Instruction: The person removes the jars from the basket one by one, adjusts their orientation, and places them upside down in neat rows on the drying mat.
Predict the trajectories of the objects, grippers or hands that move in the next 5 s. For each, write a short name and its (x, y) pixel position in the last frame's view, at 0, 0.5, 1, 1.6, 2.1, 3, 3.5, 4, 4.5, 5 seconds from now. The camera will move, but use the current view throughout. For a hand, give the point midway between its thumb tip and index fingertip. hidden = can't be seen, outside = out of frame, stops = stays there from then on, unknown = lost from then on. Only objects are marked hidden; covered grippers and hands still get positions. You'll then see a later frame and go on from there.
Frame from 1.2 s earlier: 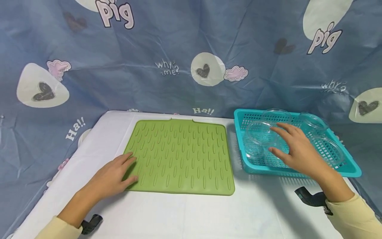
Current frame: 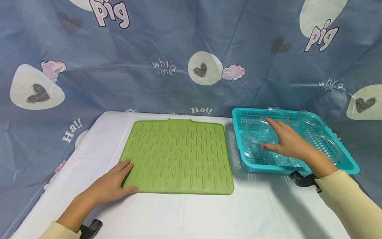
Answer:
clear plastic jar: (257, 139) (257, 140) (257, 140) (255, 139) (255, 137) (265, 123) (257, 111) (234, 102) (210, 111) (193, 120)
right hand: (258, 132) (257, 132) (258, 133) (253, 133) (255, 130) (265, 112) (256, 102) (232, 93) (206, 104) (186, 116)

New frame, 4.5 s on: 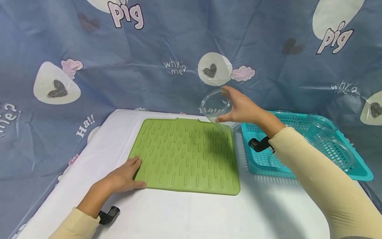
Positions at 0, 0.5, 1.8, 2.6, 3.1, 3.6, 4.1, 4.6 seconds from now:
clear plastic jar: (218, 110) (202, 119) (190, 134) (190, 137) (188, 143) (183, 147) (181, 152) (179, 153)
left hand: (140, 172) (140, 172) (140, 173) (140, 171) (156, 147) (170, 146) (170, 149) (163, 150)
right hand: (215, 104) (195, 116) (178, 135) (177, 136) (174, 142) (171, 149) (169, 153) (180, 153)

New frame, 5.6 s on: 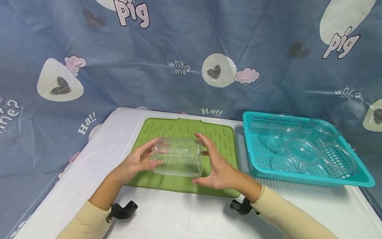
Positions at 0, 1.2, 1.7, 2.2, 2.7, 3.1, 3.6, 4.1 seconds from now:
clear plastic jar: (177, 157) (197, 138) (196, 129) (189, 126) (175, 132) (163, 127) stops
left hand: (158, 149) (139, 172) (138, 174) stops
right hand: (191, 158) (205, 138) (200, 125) (188, 122) (172, 122) (162, 115) stops

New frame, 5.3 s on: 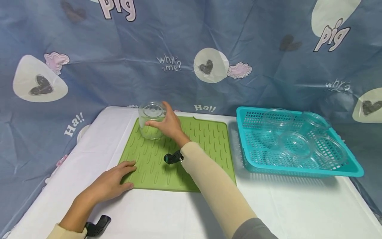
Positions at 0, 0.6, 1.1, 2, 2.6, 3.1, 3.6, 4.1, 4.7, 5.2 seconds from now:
right hand: (151, 111) (148, 113) (150, 115) (152, 117) (156, 118) (177, 142) (242, 142) (292, 129) (297, 136) (285, 144)

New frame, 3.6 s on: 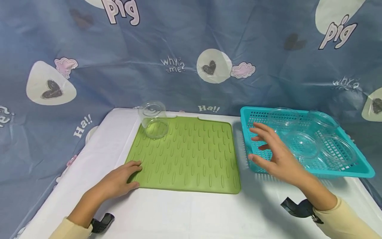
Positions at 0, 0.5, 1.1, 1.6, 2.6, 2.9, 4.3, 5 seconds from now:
clear plastic jar: (295, 150) (295, 150) (295, 150) (290, 150) (295, 147) (293, 143) (300, 121) (282, 119)
right hand: (245, 142) (297, 129) (303, 136) (291, 144) (294, 140) (294, 139) (302, 116) (280, 111)

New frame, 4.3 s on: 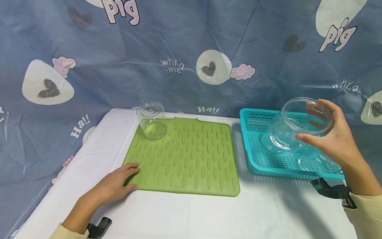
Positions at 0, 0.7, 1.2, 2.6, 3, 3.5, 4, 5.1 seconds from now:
clear plastic jar: (300, 123) (282, 121) (257, 119) (210, 135) (209, 139) (205, 145) (202, 149) (203, 155)
right hand: (302, 118) (280, 113) (254, 112) (200, 134) (200, 139) (195, 146) (187, 150) (212, 150)

